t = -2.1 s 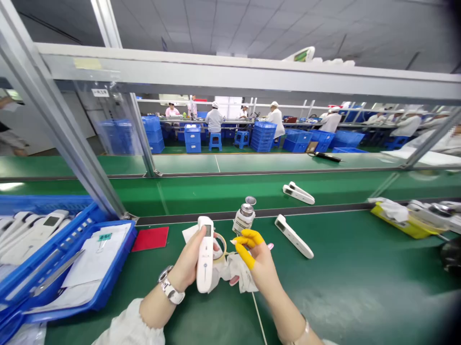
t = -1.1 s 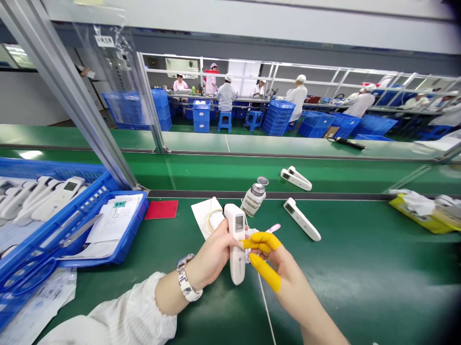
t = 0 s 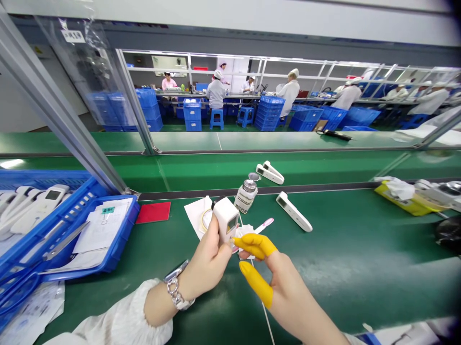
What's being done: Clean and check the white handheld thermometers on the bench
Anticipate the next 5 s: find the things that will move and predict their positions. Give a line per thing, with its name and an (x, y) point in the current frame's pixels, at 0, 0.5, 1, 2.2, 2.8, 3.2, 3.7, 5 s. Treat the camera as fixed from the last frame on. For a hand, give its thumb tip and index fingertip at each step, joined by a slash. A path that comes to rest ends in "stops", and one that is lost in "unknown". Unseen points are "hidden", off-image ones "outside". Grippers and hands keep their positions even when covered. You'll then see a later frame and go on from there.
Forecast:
white handheld thermometer: (227, 226) (225, 233) (226, 227) (223, 231) (225, 225) (230, 228) (225, 227) (242, 226)
small piece of tape: (233, 241) (230, 245) (230, 245) (239, 238) (228, 245) (231, 246) (230, 240) (249, 230)
left hand: (231, 237)/(234, 212) (225, 249)/(233, 212) (233, 239)/(232, 211) (223, 245)/(226, 207) (229, 241)/(225, 207) (231, 248)/(225, 210) (225, 244)/(221, 210) (239, 223)/(234, 203)
right hand: (247, 266)/(242, 249) (250, 271)/(244, 254) (248, 273)/(242, 250) (258, 267)/(250, 246) (246, 274)/(237, 252) (247, 277)/(239, 257) (248, 266)/(239, 249) (252, 238)/(249, 232)

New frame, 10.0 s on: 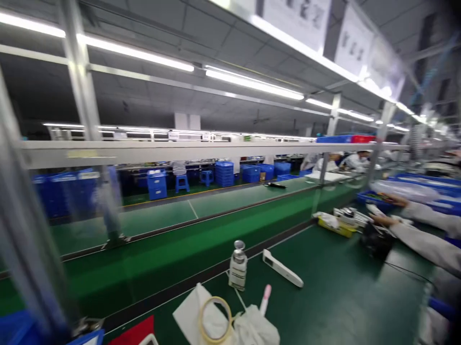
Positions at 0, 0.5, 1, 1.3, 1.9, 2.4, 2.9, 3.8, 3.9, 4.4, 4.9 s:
white handheld thermometer: hidden hidden (305, 329) (317, 343) outside outside outside (267, 317) (266, 315) (286, 322) (290, 329)
white handheld thermometer: hidden hidden (324, 319) (329, 328) (333, 336) (333, 335) (331, 328) (319, 289) stops
white handheld thermometer: (282, 269) (282, 269) (282, 269) (282, 269) (282, 269) (282, 269) (282, 269) (284, 275) (280, 273) (300, 311) (303, 316)

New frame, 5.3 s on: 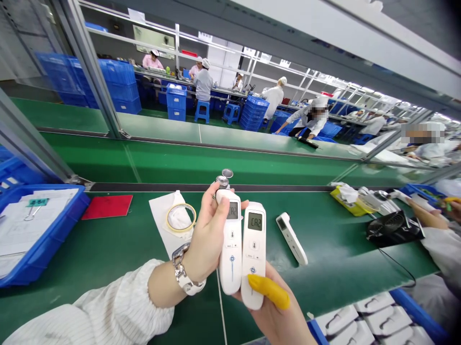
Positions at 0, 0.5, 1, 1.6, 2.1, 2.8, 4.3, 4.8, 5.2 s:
white handheld thermometer: (230, 241) (226, 244) (233, 254) (228, 249) (192, 212) (212, 227) (231, 242) (233, 244) (242, 257)
white handheld thermometer: (254, 255) (241, 249) (250, 248) (244, 231) (209, 206) (230, 216) (256, 245) (258, 247) (269, 258)
white cleaning cloth: hidden hidden hidden hidden (221, 247) (219, 273) hidden hidden hidden
left hand: (227, 195)/(221, 183) (230, 202)/(222, 189) (243, 207)/(236, 194) (227, 200)/(254, 224) (190, 167)/(214, 175) (224, 188)/(236, 198) (242, 208)/(247, 195) (246, 214)/(250, 201) (253, 239)/(254, 194)
right hand: (256, 269)/(247, 249) (238, 280)/(237, 254) (241, 284)/(240, 248) (252, 267)/(240, 250) (224, 238)/(219, 235) (238, 258)/(225, 247) (265, 259)/(244, 240) (260, 270)/(245, 247) (258, 282)/(245, 258)

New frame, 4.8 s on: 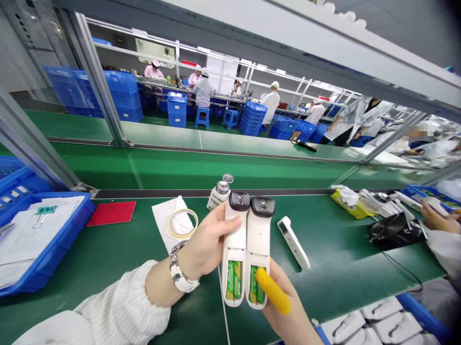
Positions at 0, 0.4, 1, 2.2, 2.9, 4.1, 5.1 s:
white handheld thermometer: (235, 248) (243, 259) (236, 245) (232, 235) (203, 207) (212, 210) (209, 207)
white handheld thermometer: (259, 251) (270, 262) (272, 254) (255, 259) (219, 246) (217, 256) (218, 247)
pink and white cleaning brush: hidden hidden hidden hidden (273, 213) (248, 236) hidden
left hand: (246, 219)/(249, 206) (253, 242)/(253, 199) (230, 206)/(230, 194) (253, 224)/(241, 205) (223, 191)/(211, 177) (234, 204)/(224, 188) (226, 196)/(216, 184)
right hand: (261, 273)/(246, 251) (259, 285)/(247, 262) (273, 272)/(268, 248) (249, 281)/(246, 252) (270, 223)/(269, 207) (272, 248)/(256, 231) (243, 257)/(232, 241)

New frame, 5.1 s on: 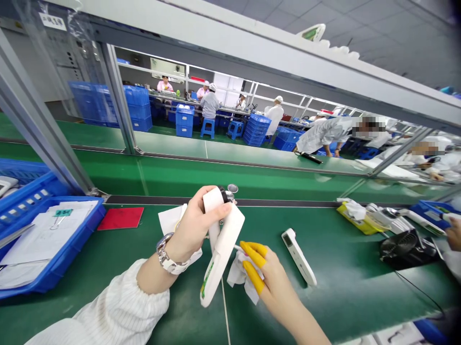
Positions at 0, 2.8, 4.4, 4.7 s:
white handheld thermometer: (299, 257) hidden hidden (231, 246)
white handheld thermometer: hidden hidden (218, 239) (213, 251)
white cleaning cloth: (243, 274) hidden hidden (256, 257)
left hand: (231, 205)/(222, 193) outside/(51, 333) (217, 239)/(221, 218) (217, 231)/(221, 231)

